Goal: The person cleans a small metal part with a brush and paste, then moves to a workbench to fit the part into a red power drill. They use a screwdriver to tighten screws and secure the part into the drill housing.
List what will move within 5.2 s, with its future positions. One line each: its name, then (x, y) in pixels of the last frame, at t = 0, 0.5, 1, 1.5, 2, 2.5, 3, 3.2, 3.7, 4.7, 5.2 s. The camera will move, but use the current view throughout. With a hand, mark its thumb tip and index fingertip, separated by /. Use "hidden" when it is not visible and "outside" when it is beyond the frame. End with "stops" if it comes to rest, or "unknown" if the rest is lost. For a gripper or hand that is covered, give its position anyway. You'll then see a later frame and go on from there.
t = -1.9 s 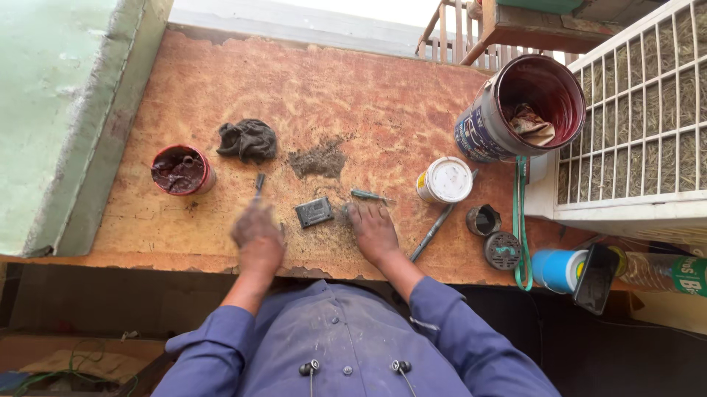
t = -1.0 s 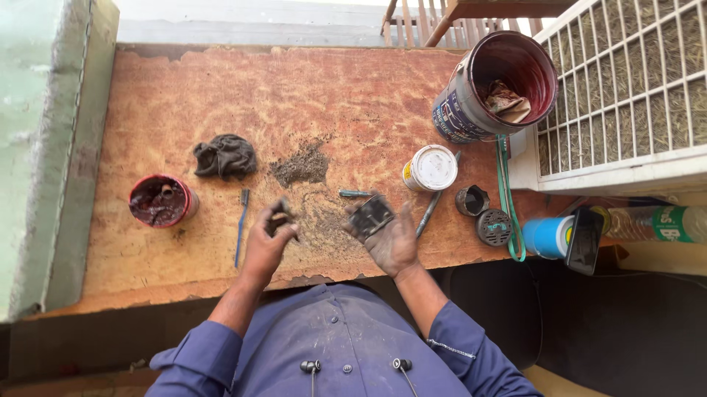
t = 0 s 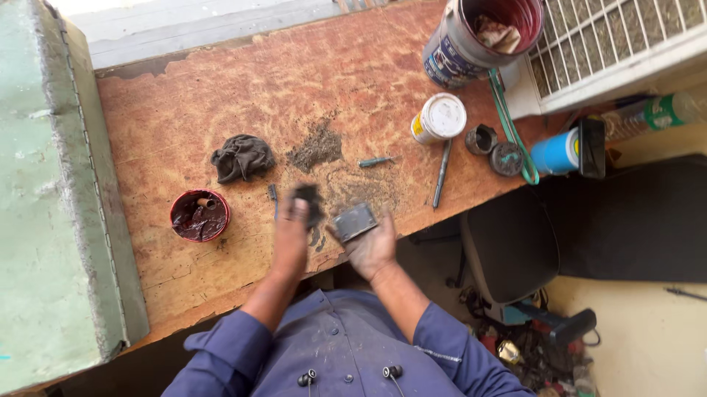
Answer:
dark metal cover plate: (306, 205) (321, 221) (337, 236) (253, 207) (356, 254) (324, 261) (358, 254) (356, 251) (355, 251) (357, 285) (356, 282)
dark metal cover plate: (355, 222) (369, 211) (357, 227) (369, 238) (364, 242) (359, 247) (371, 244) (376, 242) (375, 243) (365, 284) (363, 282)
left hand: (301, 200)/(306, 185) (294, 221)/(277, 187) (346, 254)/(333, 215) (272, 230)/(257, 207) (353, 278)/(350, 242) (327, 286)/(317, 271) (358, 276)/(355, 248) (356, 272)/(351, 240) (357, 273)/(347, 230) (353, 296)/(359, 262) (353, 333)/(353, 240)
right hand: (389, 205)/(357, 199) (384, 228)/(374, 198) (377, 224)/(351, 210) (414, 231)/(377, 214) (395, 241)/(353, 223) (411, 242)/(370, 220) (409, 244)/(366, 221) (414, 244)/(374, 220) (400, 248)/(366, 218) (375, 302)/(341, 270) (354, 314)/(362, 251)

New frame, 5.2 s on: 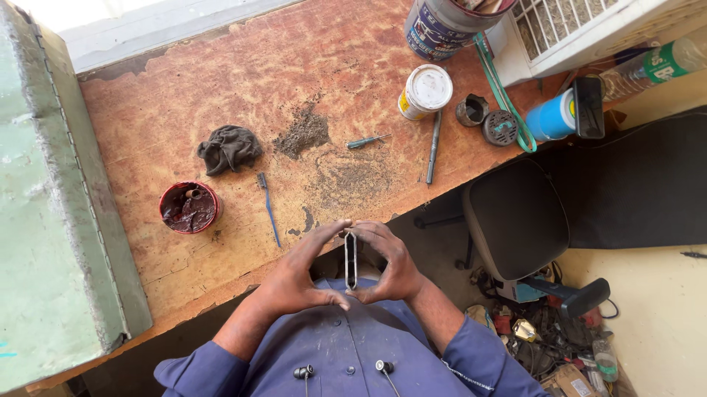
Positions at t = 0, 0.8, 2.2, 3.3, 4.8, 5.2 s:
dark metal cover plate: (347, 261) (345, 227) outside outside outside outside
dark metal cover plate: (355, 261) (352, 227) outside outside outside outside
left hand: (347, 312)/(341, 220) (357, 257)/(342, 205) outside outside outside outside
right hand: (349, 294)/(352, 231) (355, 259)/(349, 210) outside outside outside outside

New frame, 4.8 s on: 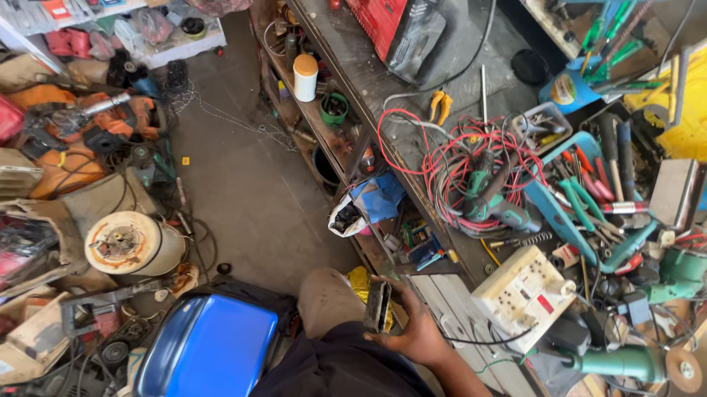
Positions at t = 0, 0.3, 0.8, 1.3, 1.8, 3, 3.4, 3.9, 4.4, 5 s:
dark metal cover plate: (374, 307) (346, 258) (358, 142) (357, 106) (327, 46) (340, 66) (348, 51) (329, 30) (323, 16) outside
dark metal cover plate: (384, 308) (357, 264) (368, 163) (365, 128) (335, 74) hidden hidden hidden hidden hidden
red power drill: (403, 28) (403, 28) (403, 28) (403, 28) (403, 28) (397, 30) (400, 8) outside (374, 27) (385, 20)
left hand: outside/(380, 389) (350, 321)/(364, 281) (383, 119)/(405, 90) (337, 85)/(368, 65) (260, 1)/(294, 12) (352, 54)/(360, 56) (359, 39)/(363, 42) (326, 34)/(345, 44) (313, 39)/(337, 32) (317, 17)/outside
right hand: (367, 339)/(379, 277) (344, 290)/(350, 229) (354, 173)/(362, 116) (354, 132)/(365, 81) (308, 65)/(345, 29) (468, 15)/(480, 36) (465, 3)/(475, 26) (366, 4)/(408, 22) (324, 92)/(346, 79) (270, 73)/(294, 78)

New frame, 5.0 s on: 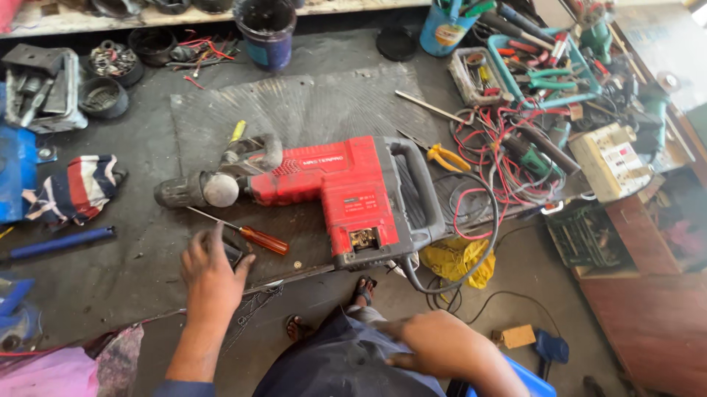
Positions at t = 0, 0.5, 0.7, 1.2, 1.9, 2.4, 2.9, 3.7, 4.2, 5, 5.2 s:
dark metal cover plate: (230, 254) (222, 254) (220, 258) (328, 287) (358, 255) (398, 248) (400, 230) (401, 229) (404, 221) (403, 192) (417, 166)
left hand: (250, 259)/(217, 222) (236, 268)/(201, 234) (239, 263)/(196, 230) (321, 277)/(314, 269) (354, 281)/(344, 255) (366, 280)/(351, 249) (374, 268)/(359, 240) (377, 268)/(363, 240) (352, 244)/(344, 222) (345, 246)/(307, 215) (346, 244)/(307, 213)
right hand: (383, 351)/(372, 317) outside outside (390, 297)/(383, 264) (384, 278)/(383, 258) (408, 249)/(409, 239) (416, 235)/(416, 229) (418, 235)/(417, 230) (418, 229)/(419, 220) (420, 192)/(424, 175) (427, 171)/(431, 159)

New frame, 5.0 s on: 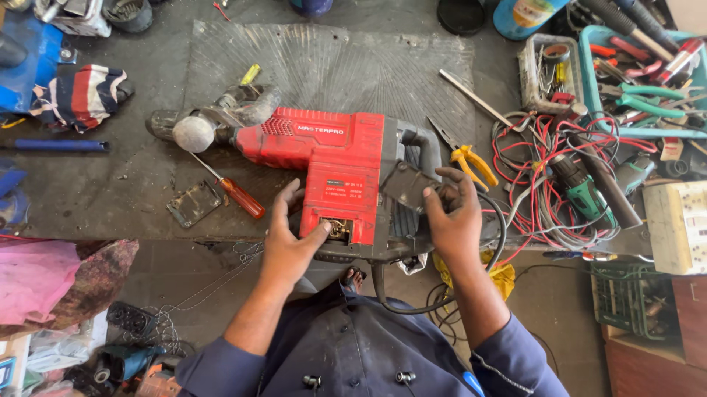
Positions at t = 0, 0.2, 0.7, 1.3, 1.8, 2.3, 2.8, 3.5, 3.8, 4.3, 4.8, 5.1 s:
dark metal cover plate: (411, 186) (440, 161) hidden hidden hidden hidden hidden hidden (401, 234) (335, 237) stops
left hand: (328, 225)/(299, 182) (331, 223)/(301, 180) (334, 225)/(291, 164) (337, 226)/(296, 162) (336, 224)/(309, 158) (334, 232)/(319, 188) (347, 267)/(346, 230) (298, 260)/(297, 239) (331, 288)/(323, 251) (322, 266)/(328, 235) (323, 261)/(328, 230) (328, 253)/(324, 214)
right hand: (430, 191)/(441, 173) (450, 169)/(460, 157) (351, 226)/(371, 173) (351, 231)/(364, 182) (350, 231)/(356, 196) (351, 230)/(360, 190) (449, 189)/(464, 168) (448, 178)/(454, 164) (424, 233)/(436, 216) (353, 267)/(363, 239) (352, 263)/(361, 238) (351, 261)/(366, 227)

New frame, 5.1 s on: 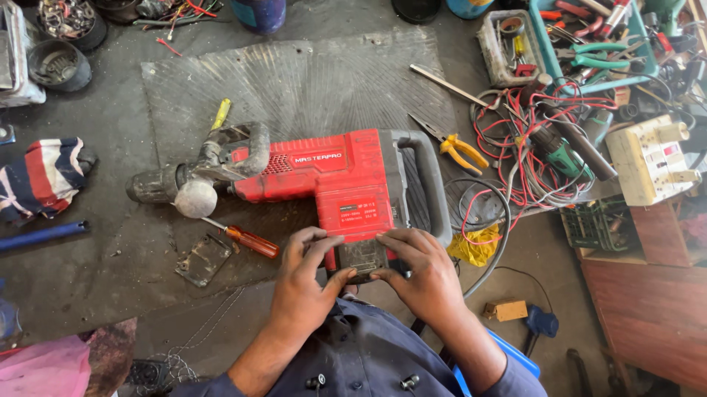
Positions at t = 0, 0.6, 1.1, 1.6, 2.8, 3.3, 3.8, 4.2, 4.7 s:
left hand: (352, 274)/(339, 239) (313, 260)/(303, 233) (191, 273)/(181, 258) (185, 280)/(178, 271) (222, 287)/(218, 277) (339, 280)/(337, 269) (336, 284)/(340, 272) (348, 272)/(337, 265) (334, 275)/(347, 253)
right hand: (376, 276)/(381, 240) (381, 275)/(382, 236) (298, 298)/(291, 275) (193, 251)/(185, 243) (256, 284)/(253, 274) (390, 270)/(394, 260) (382, 269)/(386, 258) (379, 268)/(380, 252) (373, 263)/(392, 260)

